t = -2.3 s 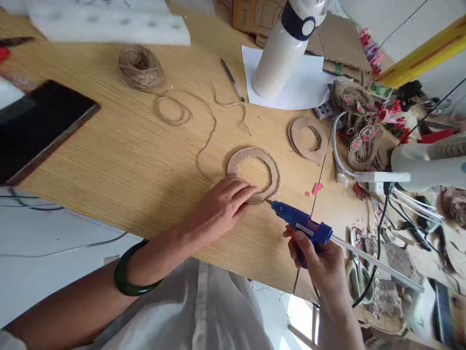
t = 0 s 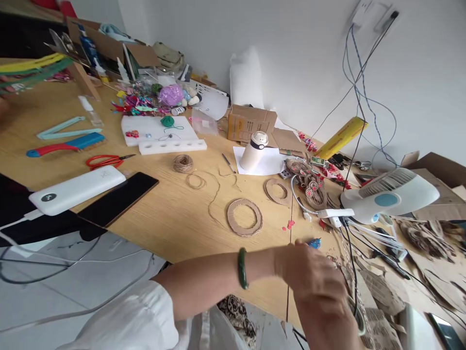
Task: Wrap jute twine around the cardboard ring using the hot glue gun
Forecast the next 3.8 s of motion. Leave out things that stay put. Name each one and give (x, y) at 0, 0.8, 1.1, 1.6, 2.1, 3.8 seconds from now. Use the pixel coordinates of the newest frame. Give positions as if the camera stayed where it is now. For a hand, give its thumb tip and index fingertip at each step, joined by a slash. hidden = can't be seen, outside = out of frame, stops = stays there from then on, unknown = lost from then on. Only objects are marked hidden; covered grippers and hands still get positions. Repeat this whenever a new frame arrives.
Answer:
white water bottle with navy band: (253, 153) (256, 148) (257, 147) (259, 134) (270, 197) hidden
right hand: (327, 274)/(305, 265) (264, 229)/(257, 221) (263, 229)/(257, 220) (265, 227)/(262, 217) (246, 231)/(260, 203) unknown

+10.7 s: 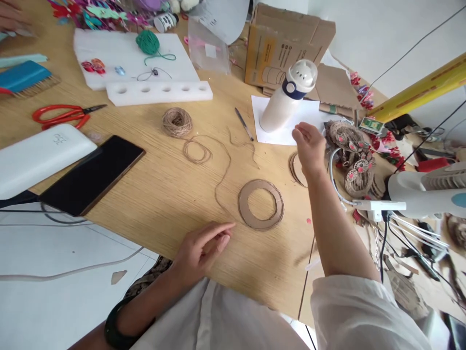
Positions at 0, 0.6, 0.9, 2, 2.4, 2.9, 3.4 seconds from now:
blue hot glue gun: hidden (345, 260) (347, 261) (323, 247) (310, 250) (307, 251) (302, 252)
left hand: (225, 238)/(235, 226) (253, 244)/(267, 238) (250, 241)/(261, 234) (264, 234)/(265, 229) (261, 226)/(263, 231) (262, 225)/(263, 229) (258, 227)/(260, 231)
right hand: (291, 131)/(297, 123) (337, 268)/(345, 259) (335, 265)/(345, 251) (308, 249)/(302, 246) (301, 261)/(295, 258) (298, 259)/(294, 259) (294, 263)/(289, 262)

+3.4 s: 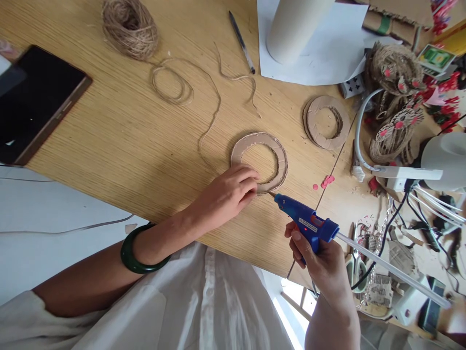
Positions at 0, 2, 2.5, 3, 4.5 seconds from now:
left hand: (254, 189)/(256, 194) (249, 193)/(259, 191) (252, 195)/(258, 193) (242, 192)/(253, 188) (251, 203)/(260, 200)

